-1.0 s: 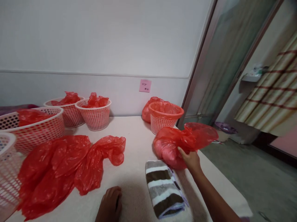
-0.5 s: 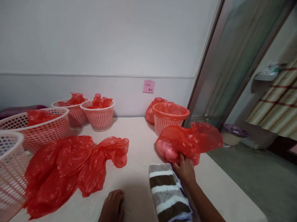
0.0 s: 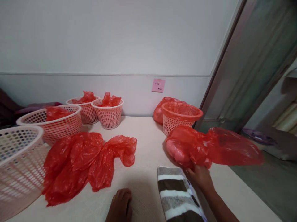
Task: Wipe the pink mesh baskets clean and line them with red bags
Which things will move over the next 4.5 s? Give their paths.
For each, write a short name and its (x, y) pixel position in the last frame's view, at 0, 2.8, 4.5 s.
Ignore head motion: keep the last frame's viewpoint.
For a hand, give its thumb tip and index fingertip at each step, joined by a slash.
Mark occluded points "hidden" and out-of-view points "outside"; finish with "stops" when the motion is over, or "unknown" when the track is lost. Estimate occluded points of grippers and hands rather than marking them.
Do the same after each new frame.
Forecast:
striped cleaning cloth: (178, 196) hidden outside
empty pink mesh basket: (21, 170) outside outside

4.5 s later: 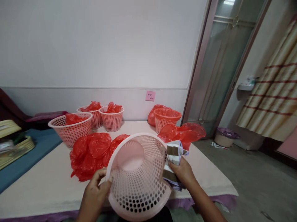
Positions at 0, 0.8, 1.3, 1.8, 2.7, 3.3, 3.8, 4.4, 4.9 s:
striped cleaning cloth: (174, 163) (170, 150) (160, 175) (137, 187) (129, 189) (129, 185) (125, 188) (126, 182) (115, 193)
empty pink mesh basket: (138, 174) (134, 169) (129, 156) (132, 156) (145, 170) (140, 163) (136, 160) (131, 156) (132, 162)
left hand: (112, 177)/(110, 173) (110, 179)/(111, 171) (123, 183)/(116, 175) (126, 185)/(122, 178) (126, 202)/(126, 191) (132, 204)/(134, 198) unknown
right hand: (170, 162)/(168, 157) (165, 158)/(167, 153) (153, 190)/(152, 189) (148, 205)/(142, 188) (134, 209)/(126, 198) (131, 213)/(125, 201) (119, 215)/(120, 202) (130, 193)/(122, 186) (112, 212)/(102, 203)

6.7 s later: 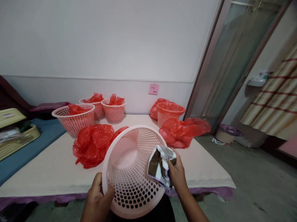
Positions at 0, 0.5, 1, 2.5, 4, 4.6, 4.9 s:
striped cleaning cloth: (161, 165) (164, 151) (160, 144) (132, 146) (165, 144) (141, 133) (125, 150)
empty pink mesh basket: (135, 168) (137, 169) (141, 169) hidden (146, 166) (149, 170) (153, 158)
right hand: (167, 157)/(171, 148) (169, 141)/(167, 132) (162, 135)/(158, 125) (117, 168)/(112, 163) (175, 139)/(171, 132) (141, 129)/(137, 126) (121, 165)/(114, 162)

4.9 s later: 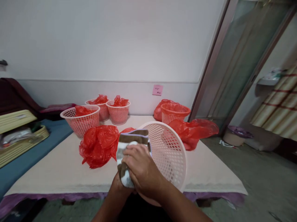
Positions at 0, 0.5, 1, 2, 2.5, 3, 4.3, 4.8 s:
striped cleaning cloth: (131, 151) (136, 156) (131, 160) (151, 168) (174, 155) (167, 133) (136, 179) (140, 183)
empty pink mesh basket: (159, 160) (162, 159) (155, 153) (140, 147) (143, 160) (151, 170) (157, 177) (159, 181)
left hand: (135, 177)/(131, 172) (119, 168)/(122, 163) unknown
right hand: (128, 167)/(121, 163) (130, 185)/(121, 171) (131, 183)/(125, 166) (161, 181)/(151, 177) (188, 166)/(180, 151) (180, 139)/(173, 126) (133, 183)/(130, 170) unknown

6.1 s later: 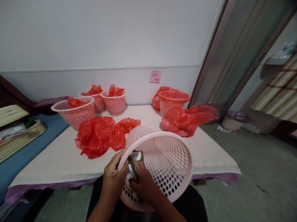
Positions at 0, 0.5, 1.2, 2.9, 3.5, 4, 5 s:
striped cleaning cloth: (134, 166) (144, 164) (133, 176) (135, 164) (135, 169) (133, 184) (144, 173)
empty pink mesh basket: (154, 166) (152, 164) (154, 166) (153, 170) (153, 169) (152, 167) (157, 158)
left hand: (128, 161)/(127, 151) (125, 158)/(125, 150) (131, 147)/(134, 141) (123, 171)/(125, 160) (122, 166)/(123, 154) (120, 163)/(121, 152) (136, 186)/(133, 169)
right hand: (135, 180)/(129, 159) (150, 169)/(142, 159) (132, 212)/(129, 181) (136, 157)/(134, 151) (139, 179)/(138, 174) (140, 196)/(136, 193) (138, 182)/(142, 174)

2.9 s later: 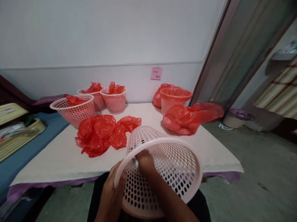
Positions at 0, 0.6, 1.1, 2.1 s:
striped cleaning cloth: (136, 162) (137, 168) (135, 184) (146, 174)
empty pink mesh basket: (155, 170) (155, 168) (154, 167) (160, 157)
left hand: (125, 171)/(126, 159) (124, 166)/(124, 154) (121, 162)/(122, 151) (138, 186)/(134, 168)
right hand: (138, 156)/(135, 150) (141, 178)/(139, 174) (142, 196)/(138, 193) (140, 182)/(144, 174)

